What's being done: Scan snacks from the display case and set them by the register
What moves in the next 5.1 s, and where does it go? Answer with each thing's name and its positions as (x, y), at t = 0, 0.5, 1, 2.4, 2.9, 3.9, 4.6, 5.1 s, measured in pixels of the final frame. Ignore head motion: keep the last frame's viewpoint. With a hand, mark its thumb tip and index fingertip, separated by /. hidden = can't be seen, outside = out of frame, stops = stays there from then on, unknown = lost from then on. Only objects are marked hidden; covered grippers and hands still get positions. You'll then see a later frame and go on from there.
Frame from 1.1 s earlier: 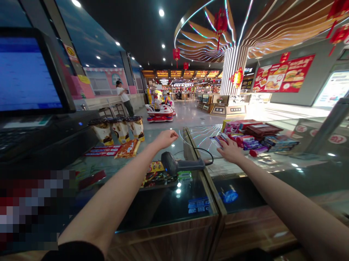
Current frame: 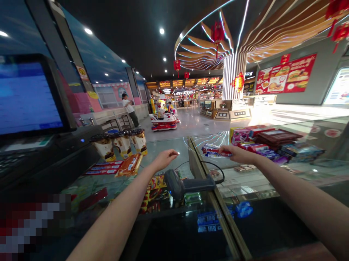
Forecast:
black handheld barcode scanner: (187, 186) (187, 186) (187, 186) (187, 186) (187, 186) (187, 188) (190, 178) (188, 175)
long red candy stick pack: (214, 153) (216, 152) (219, 153) (176, 157) (167, 166) (170, 164) (166, 161) (165, 161)
left hand: (176, 157)/(178, 156) (195, 149)/(198, 146) (202, 158)/(208, 153) (166, 163)/(168, 158) (158, 170)/(159, 166) (163, 168)/(164, 164) (158, 167)/(160, 163) (158, 167)/(159, 163)
right hand: (232, 158)/(220, 156) (232, 157)/(224, 152) (236, 156)/(231, 154) (190, 160)/(188, 156) (182, 165)/(180, 164) (188, 183)/(185, 175) (199, 184)/(192, 174) (200, 181)/(192, 171)

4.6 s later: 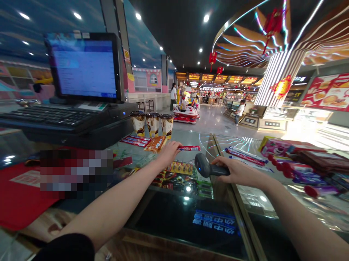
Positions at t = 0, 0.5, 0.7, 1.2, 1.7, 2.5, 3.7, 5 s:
long red candy stick pack: (188, 148) (187, 148) (186, 148) (186, 148) (187, 148) (187, 149) (155, 134) (117, 147)
left hand: (180, 151)/(182, 148) (180, 151)/(182, 148) (180, 150)/(182, 148) (179, 151)/(181, 148) (179, 151)/(182, 148) (180, 152)/(183, 148) (157, 136)/(155, 130) (117, 148)/(124, 145)
right hand: (220, 178)/(213, 167) (221, 175)/(214, 164) (221, 175)/(214, 164) (221, 176)/(214, 164) (220, 179)/(213, 166) (211, 157)/(208, 153) (177, 139)/(175, 137) (142, 149)/(143, 150)

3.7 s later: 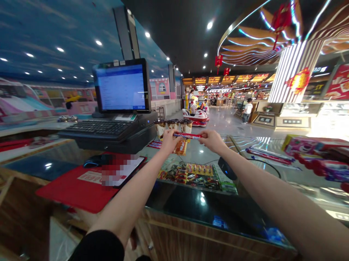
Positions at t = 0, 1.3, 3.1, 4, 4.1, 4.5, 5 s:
long red candy stick pack: (188, 135) (156, 148) (163, 145) stops
left hand: (181, 137)/(179, 133) (146, 150)/(151, 147) (165, 147)/(170, 146) (186, 150)/(187, 147) (185, 151)/(186, 148) (181, 150)/(184, 148) (205, 144)/(207, 142)
right hand: (200, 140)/(198, 137) (168, 150)/(168, 151) (187, 143)/(185, 145) (235, 144)/(232, 145) (238, 145)/(235, 146) (254, 149)/(252, 150) (280, 154)/(277, 155)

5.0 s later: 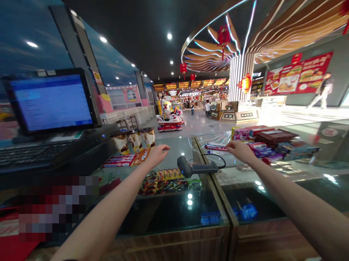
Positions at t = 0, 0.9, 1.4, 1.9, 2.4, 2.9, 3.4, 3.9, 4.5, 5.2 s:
black handheld barcode scanner: (195, 168) (195, 168) (195, 168) (195, 168) (195, 168) (195, 168) (192, 169) (191, 169) (188, 169) (186, 170)
white and blue candy stick pack: hidden (220, 147) (220, 147) (208, 150) (196, 150) (180, 153) (171, 155) (172, 156) stops
left hand: (167, 152)/(170, 150) (210, 149)/(211, 150) (209, 150)/(209, 152) (198, 147)/(196, 145) (187, 151)/(187, 149) (171, 154)/(171, 152) (160, 158)/(159, 156) (161, 160)/(163, 157) stops
right hand: (228, 148)/(227, 149) (238, 151)/(234, 152) (237, 154)/(231, 153) (232, 157)/(219, 150) (223, 156)/(208, 152) (210, 150)/(204, 149) (197, 171)/(193, 161) (199, 177)/(195, 167) stops

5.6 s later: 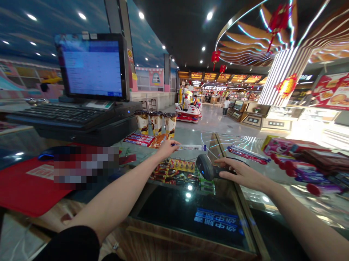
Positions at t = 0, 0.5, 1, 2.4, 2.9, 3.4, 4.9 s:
black handheld barcode scanner: (213, 170) (188, 174) stops
white and blue candy stick pack: (192, 147) (192, 148) (193, 149) (160, 132) (141, 135) (139, 136) (142, 139)
left hand: (179, 147)/(181, 146) (179, 148)/(181, 146) (180, 148)/(182, 146) (146, 130)/(146, 128) (129, 135)/(133, 131) (129, 136)/(132, 134) (129, 138)/(135, 135)
right hand: (220, 174)/(215, 164) (222, 159)/(217, 158) (212, 153)/(208, 149) (178, 138)/(174, 136) (156, 141)/(153, 139) (151, 140)/(151, 141) (156, 142)/(153, 140)

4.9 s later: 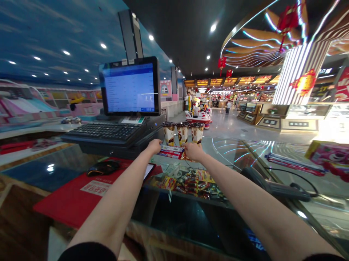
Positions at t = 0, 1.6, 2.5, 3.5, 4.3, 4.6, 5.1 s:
long red candy stick pack: (294, 166) (294, 166) (280, 158) (281, 163) (278, 153) (262, 148) (242, 148)
left hand: (160, 148)/(164, 145) (229, 147)/(232, 144) (264, 151)/(267, 149) (268, 160)/(270, 160) (260, 156)/(263, 157) (248, 150)/(250, 149) (230, 152)/(230, 148)

